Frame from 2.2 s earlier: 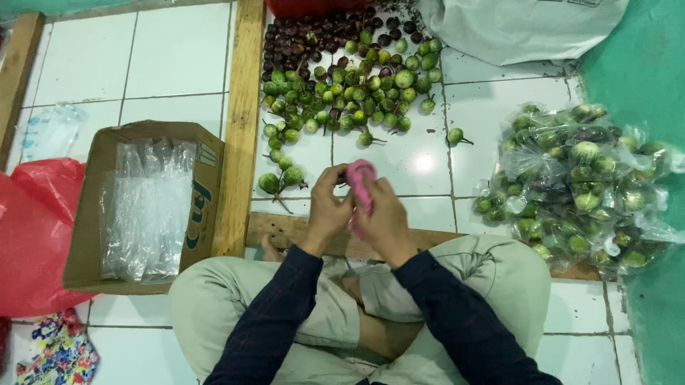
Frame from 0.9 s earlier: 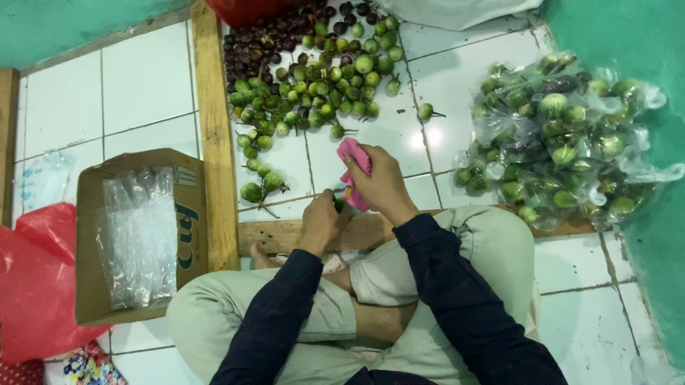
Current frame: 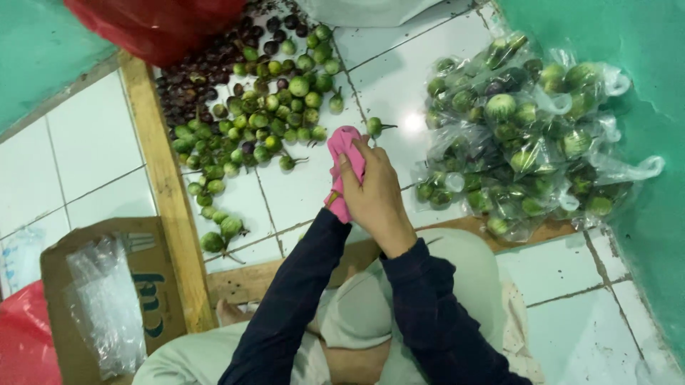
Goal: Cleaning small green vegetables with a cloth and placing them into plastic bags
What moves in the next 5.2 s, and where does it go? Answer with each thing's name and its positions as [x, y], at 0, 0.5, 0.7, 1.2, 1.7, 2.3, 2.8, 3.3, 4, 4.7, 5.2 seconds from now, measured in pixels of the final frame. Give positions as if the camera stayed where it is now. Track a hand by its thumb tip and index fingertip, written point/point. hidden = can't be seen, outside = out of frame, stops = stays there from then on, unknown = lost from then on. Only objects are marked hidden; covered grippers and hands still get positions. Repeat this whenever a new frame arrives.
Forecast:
pink cloth: [344, 163] [374, 141] [362, 143] [284, 251] [255, 284] [262, 300] [241, 342] outside [250, 318] [214, 241] [247, 231]
small round green eggplant: [374, 126] hidden hidden hidden hidden hidden hidden [264, 276] [255, 259] [252, 229] [251, 212]
left hand: [358, 168]/[352, 158] [367, 128]/[360, 120] [351, 146]/[353, 142] [276, 247]/[276, 232] [258, 260]/[257, 249] [261, 282]/[257, 266] [248, 293]/[248, 276] [250, 299]/[253, 287] [251, 282]/[241, 248] [227, 218]/[219, 202] [241, 226]/[236, 206]
right hand: [341, 156]/[354, 141] [368, 142]/[376, 130] [355, 145]/[363, 132] [263, 245]/[285, 242] [260, 291]/[242, 275] [247, 297]/[251, 283] [229, 345]/[219, 307] outside/[253, 369] [230, 311]/[248, 323] [213, 254]/[201, 229] [235, 209]/[243, 227]

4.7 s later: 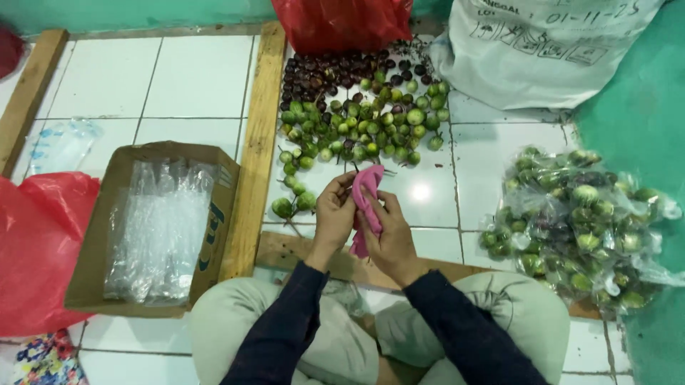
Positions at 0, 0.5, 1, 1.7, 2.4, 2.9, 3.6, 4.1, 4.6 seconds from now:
pink cloth: [367, 201] [390, 205] [363, 202] [392, 205] [426, 187] [375, 225] [439, 188] [470, 181] [492, 179]
small round green eggplant: [393, 217] [380, 192] [378, 197] [374, 203] [377, 200] [369, 194] [363, 223] hidden hidden
left hand: [361, 190]/[358, 174] [374, 200]/[374, 183] [347, 192]/[352, 186] [368, 200]/[373, 194] [372, 198]/[374, 193] [361, 193]/[361, 191] [361, 231]/[358, 216] [370, 232]/[358, 227] [379, 214]/[369, 206]
right hand: [360, 211]/[359, 186] [393, 182]/[384, 201] [364, 223]/[360, 194] [379, 205]/[380, 192] [419, 178]/[416, 174] [371, 224]/[370, 218] [441, 180]/[443, 178] [474, 171]/[476, 172] [494, 167]/[497, 171]

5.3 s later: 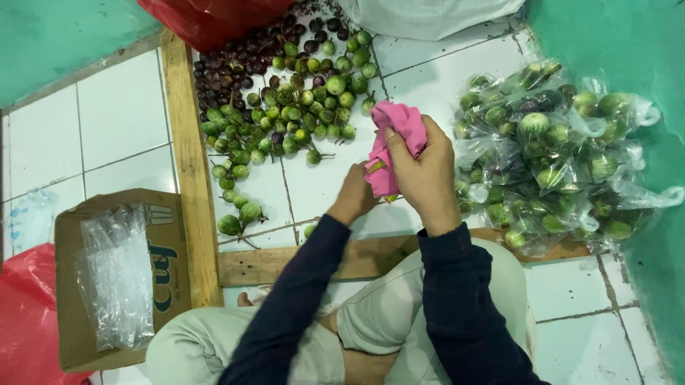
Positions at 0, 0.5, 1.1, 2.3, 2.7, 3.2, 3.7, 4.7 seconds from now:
pink cloth: [394, 143] [383, 148] [381, 149] [278, 253] [281, 244] [273, 238] [272, 251] [293, 246]
small round green eggplant: [312, 156] [312, 156] hidden [276, 226] [279, 226] [283, 225] [286, 224] hidden
left hand: [390, 189]/[386, 171] [345, 232]/[345, 217] [319, 164]/[316, 152] [273, 233]/[272, 216] [292, 223]/[295, 222] [293, 227]/[293, 232] [277, 216]/[284, 226] [293, 234]/[285, 218]
right hand: [391, 135]/[398, 132] [380, 140]/[387, 136] [376, 139]/[383, 137] [269, 237]/[256, 224] [276, 247]/[277, 232] [267, 249]/[269, 223] [255, 236]/[256, 223] [285, 224]/[286, 233]

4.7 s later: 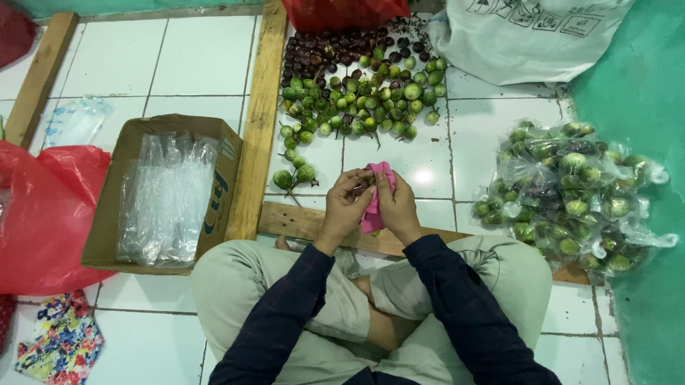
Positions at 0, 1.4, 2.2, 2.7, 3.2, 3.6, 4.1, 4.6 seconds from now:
pink cloth: [377, 195] [373, 222] [399, 229] [380, 164] [384, 155] [390, 162] [390, 160] [385, 174]
small round green eggplant: hidden hidden hidden hidden hidden [381, 159] [380, 161] [371, 171]
left hand: [373, 188]/[371, 172] [361, 227]/[366, 207] [389, 234]/[394, 213] [370, 172]/[366, 151] [374, 173]/[374, 155] [380, 170]/[380, 152] [381, 168]/[378, 165] [371, 167]/[373, 166]
right hand: [380, 172]/[371, 183] [361, 208]/[374, 219] [383, 210]/[392, 221] [366, 164]/[377, 149] [373, 166]/[379, 151] [387, 141]/[380, 155] [383, 140]/[382, 153] [379, 155]/[392, 168]

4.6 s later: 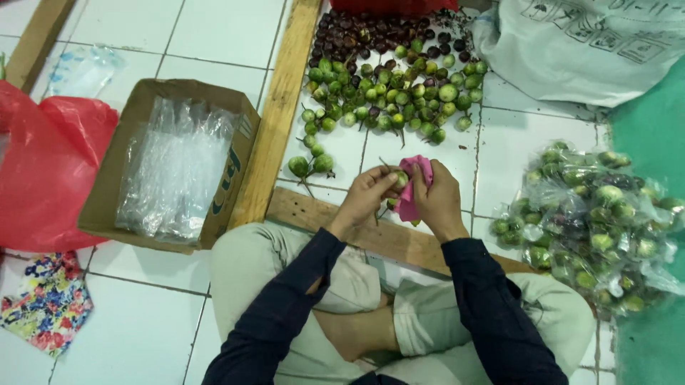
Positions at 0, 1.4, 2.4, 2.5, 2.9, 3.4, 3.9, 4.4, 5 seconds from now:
pink cloth: [413, 186] [397, 246] [395, 238] stops
small round green eggplant: [398, 180] [399, 212] [391, 207] [391, 207] [391, 207] hidden hidden hidden hidden
small clear plastic bag: hidden hidden hidden hidden [176, 165] [169, 157] [259, 132] [374, 216] [386, 194]
left hand: [397, 175]/[399, 174] [388, 214]/[396, 194] [187, 180]/[180, 174] [183, 185]/[177, 184] [207, 185]/[204, 188] [152, 174]/[161, 178] [205, 158]/[190, 146] [372, 202]/[373, 189] [393, 204]/[393, 201]
right hand: [410, 164]/[420, 180] [391, 235]/[401, 224] [255, 211]/[253, 203] [225, 200]/[224, 191] [202, 172]/[209, 162] [169, 151]/[181, 94] [282, 143]/[288, 142] [378, 222]/[383, 229] [393, 195]/[391, 200]

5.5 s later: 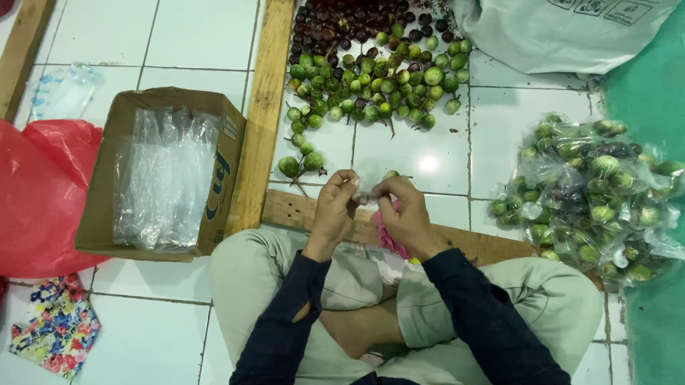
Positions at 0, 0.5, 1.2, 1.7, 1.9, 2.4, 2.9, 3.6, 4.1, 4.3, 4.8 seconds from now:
small round green eggplant: hidden hidden [419, 175] [363, 183] [373, 175] [379, 181] [384, 177] [390, 178] [393, 179] stops
small clear plastic bag: [365, 190] [361, 173] [349, 171] [364, 166] [366, 167] [355, 151] [372, 155] [378, 180] [374, 184] stops
left hand: [356, 179]/[357, 178] [348, 169]/[350, 168] [337, 172]/[337, 172] [349, 173]/[352, 177] [361, 176]/[365, 181] [366, 181]/[370, 182] [371, 187]/[371, 181] [372, 193]/[374, 185] [358, 193]/[363, 188] [356, 191]/[361, 188] [353, 190]/[355, 187]
right hand: [384, 197]/[374, 195] [401, 179]/[395, 159] [410, 176]/[433, 155] [360, 192]/[360, 168] [369, 183]/[372, 163] [380, 185]/[389, 158] [378, 185]/[384, 167] [380, 187]/[380, 179] [411, 183]/[417, 161] [397, 190]/[392, 167] [395, 193]/[397, 177]

